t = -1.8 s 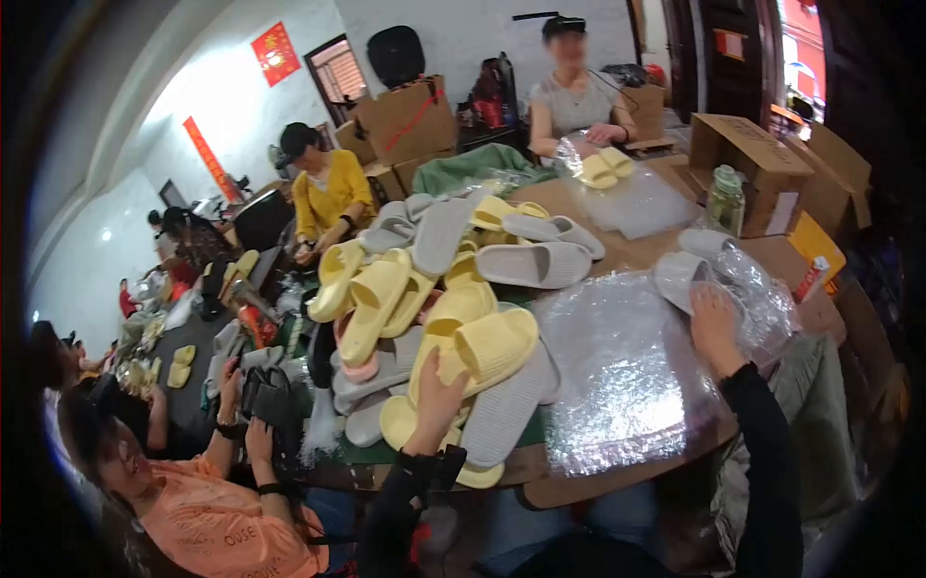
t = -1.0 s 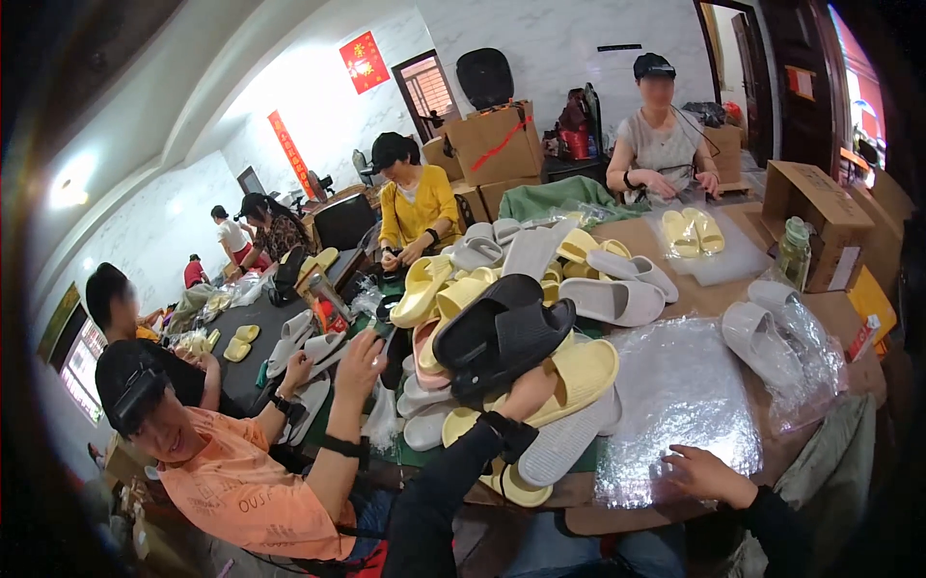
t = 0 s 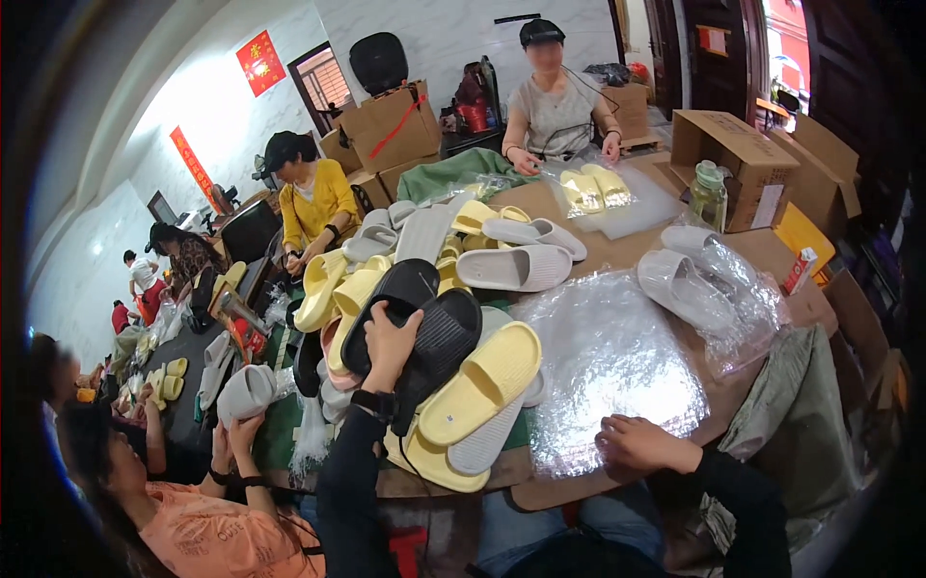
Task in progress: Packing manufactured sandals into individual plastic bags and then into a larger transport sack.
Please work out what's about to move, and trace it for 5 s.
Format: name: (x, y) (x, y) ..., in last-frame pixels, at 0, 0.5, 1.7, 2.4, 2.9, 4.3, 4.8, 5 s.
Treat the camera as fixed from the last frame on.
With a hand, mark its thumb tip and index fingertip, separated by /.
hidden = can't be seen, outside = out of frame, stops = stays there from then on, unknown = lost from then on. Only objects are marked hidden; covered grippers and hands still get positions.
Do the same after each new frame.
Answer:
pair of black sandals: (415, 329) (411, 306) (594, 393) (625, 383) (625, 376) stops
bunch of yellow and gray sandals: (470, 402) (470, 402) (470, 402) (470, 402) (470, 402) (443, 391) (446, 393) (447, 406)
left hand: (415, 316)/(382, 303) (390, 293)/(370, 266) (573, 450)/(564, 415) (582, 465)/(594, 440) (586, 456)/(590, 436) (437, 447)/(429, 439) (435, 441)/(430, 424) (448, 466)/(429, 441)
right hand: (611, 454)/(602, 435) (607, 457)/(599, 433) (619, 411)/(635, 380) (656, 382)/(664, 355) (615, 394)/(626, 383) (510, 372)/(523, 328) (492, 362)/(496, 352) (502, 391)/(510, 371)

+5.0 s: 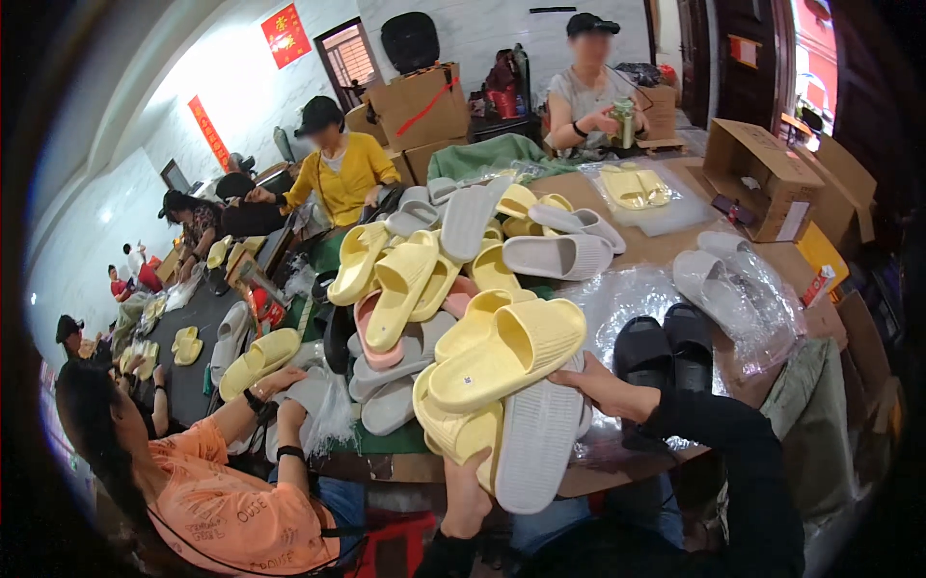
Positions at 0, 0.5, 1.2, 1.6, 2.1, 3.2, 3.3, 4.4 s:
pair of black sandals: (664, 361) (664, 361) (664, 361) (664, 361) (668, 368) (643, 379) stops
bunch of yellow and gray sandals: (506, 387) (482, 271) (488, 236) (504, 237) (511, 235) (485, 253) stops
left hand: (491, 450)/(470, 424) (458, 340)/(429, 304) (448, 259)/(430, 237) (482, 291)/(478, 258) (513, 309)/(519, 275) (434, 416)/(415, 376) (401, 407)/(373, 366) (201, 375)/(171, 378)
right hand: (550, 375)/(553, 356) (543, 252)/(540, 231) (490, 252)/(500, 235) (521, 291)/(520, 275) (644, 374)/(642, 359) (653, 405)/(660, 379) (655, 405)/(661, 380) (650, 416)/(652, 390)

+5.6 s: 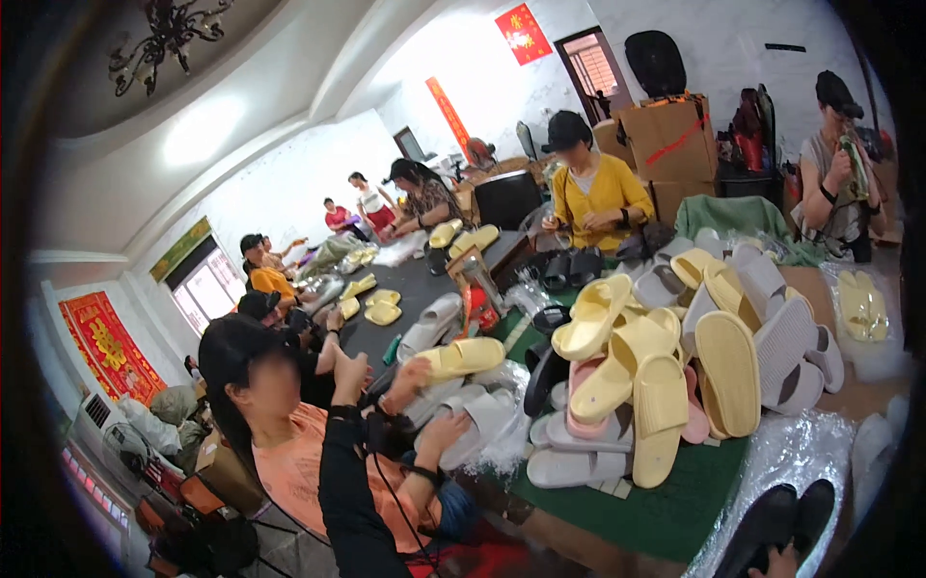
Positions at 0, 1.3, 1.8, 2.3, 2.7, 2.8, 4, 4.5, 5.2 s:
pair of black sandals: (776, 529) (776, 529) (776, 529) (776, 529) (776, 529) (776, 529) (776, 529) (761, 534) (805, 527)
left hand: (362, 357)/(330, 343) (368, 347)/(358, 340) (346, 352)/(339, 342) (354, 357)/(340, 360) (378, 374)/(376, 354) (375, 374)/(375, 357) (429, 408)/(403, 384) (474, 444)/(459, 409) outside/(735, 562)
right hand: (751, 571)/(770, 546) (757, 570)/(766, 553) (746, 576)/(756, 557) outside/(748, 560) outside/(747, 560) outside/(748, 560) outside/(749, 557) (761, 559)/(772, 542) (805, 558)/(815, 536)

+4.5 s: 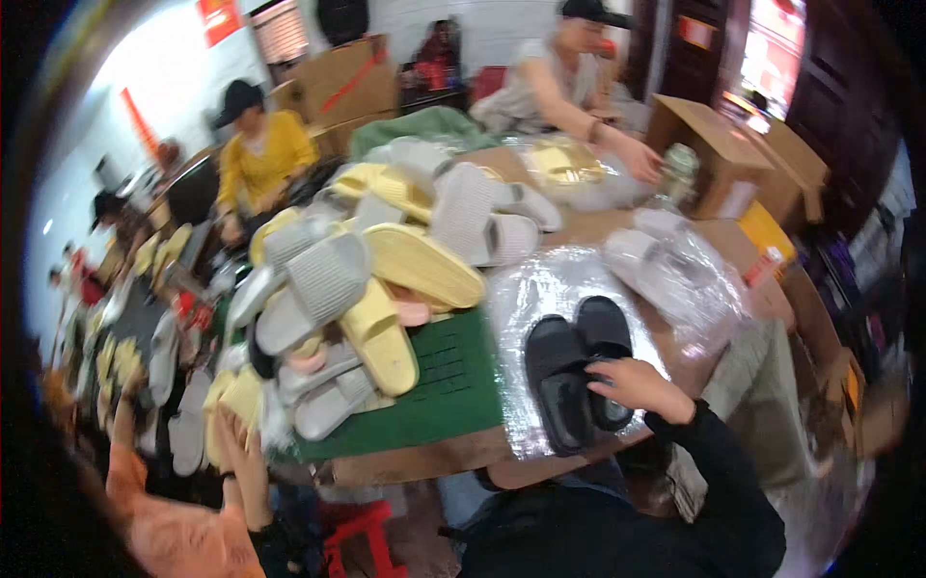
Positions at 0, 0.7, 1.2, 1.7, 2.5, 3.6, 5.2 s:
pair of black sandals: (579, 370) (626, 345) (659, 430) (668, 427) (605, 343) (565, 347) (726, 261)
clear plastic bag: (567, 347) (567, 347) (581, 343) (580, 341) (579, 335) (583, 340) (714, 272)
left hand: (256, 430)/(225, 405) (562, 429)/(572, 403) (552, 417)/(558, 406) (555, 423)/(559, 396) (595, 443)/(628, 402) (565, 427)/(561, 412) (398, 543)/(379, 520)
right hand: (595, 387)/(595, 370) (649, 366)/(643, 346) (692, 448)/(674, 426) (703, 449)/(683, 427) (627, 393)/(628, 369) (581, 452)/(565, 399) (419, 425)/(402, 380)

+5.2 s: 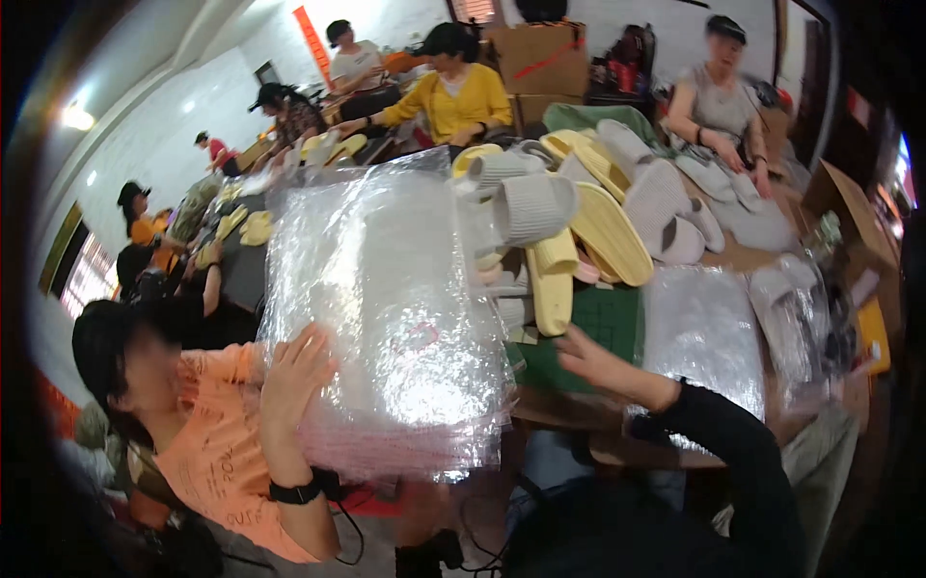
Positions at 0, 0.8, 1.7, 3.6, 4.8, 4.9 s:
bunch of yellow and gray sandals: (605, 220) (605, 220) (605, 220) (611, 204) (593, 192) (593, 192)
stack of clear plastic bags: (383, 318) (391, 305) (690, 370) (725, 367) (721, 377) (720, 377)
pair of gray ribbed sandals: (518, 199) (518, 199) (518, 199) (543, 171) (536, 201) (536, 201)
left hand: (466, 476)/(457, 448) (373, 424)/(377, 406) (379, 410)/(389, 409) (566, 190)/(564, 172) (666, 365)/(649, 363) (668, 364)/(655, 368)
right hand: (559, 362)/(552, 320) (440, 310)/(426, 298) (755, 426)/(754, 383) (780, 383)/(781, 363) (765, 419)/(766, 420) (764, 421)/(765, 421)

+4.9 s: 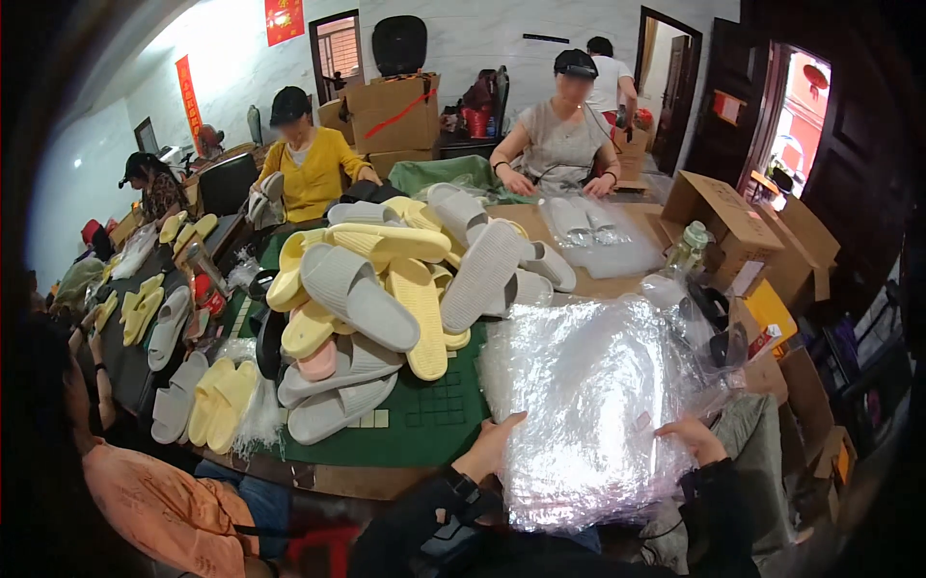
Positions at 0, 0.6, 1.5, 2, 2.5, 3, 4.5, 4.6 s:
stack of clear plastic bags: (590, 412) (543, 416) (545, 413) (542, 413) (550, 409) (548, 409) (539, 404) (539, 404)
left hand: (526, 416)/(518, 418) (486, 418)/(488, 398) (500, 414)/(466, 374) (496, 425)/(457, 380) (508, 428)/(472, 392) (510, 458)/(501, 423) (518, 470)/(507, 436) (518, 470)/(505, 437)
right hand: (655, 435)/(658, 433) (620, 437)/(617, 424) (621, 382)/(620, 376) (627, 383)/(629, 382) (628, 387)/(635, 392) (634, 382)/(636, 394) (545, 468)/(549, 430) (544, 469)/(547, 430)

